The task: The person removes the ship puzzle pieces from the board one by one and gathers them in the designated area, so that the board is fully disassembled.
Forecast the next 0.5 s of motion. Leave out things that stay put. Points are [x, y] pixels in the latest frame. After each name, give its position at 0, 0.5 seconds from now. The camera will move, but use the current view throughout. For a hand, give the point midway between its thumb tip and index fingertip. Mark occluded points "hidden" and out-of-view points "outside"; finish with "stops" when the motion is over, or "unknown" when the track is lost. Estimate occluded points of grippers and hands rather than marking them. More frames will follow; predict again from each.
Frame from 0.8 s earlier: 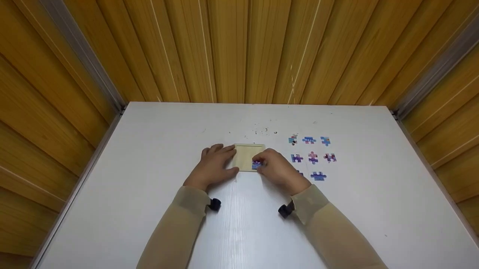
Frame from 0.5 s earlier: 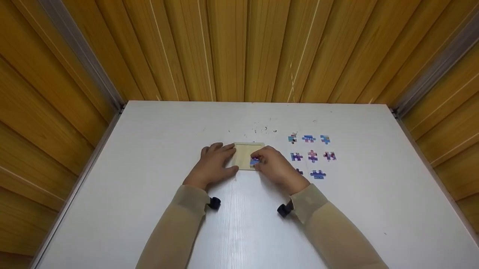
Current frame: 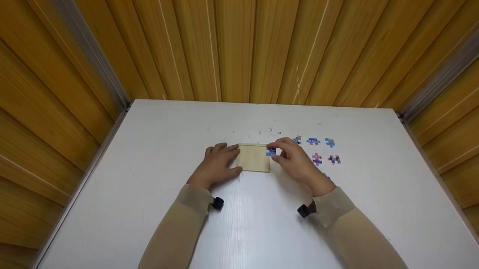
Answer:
blue and purple puzzle piece: [271, 152] [298, 150]
right hand: [273, 154] [300, 152]

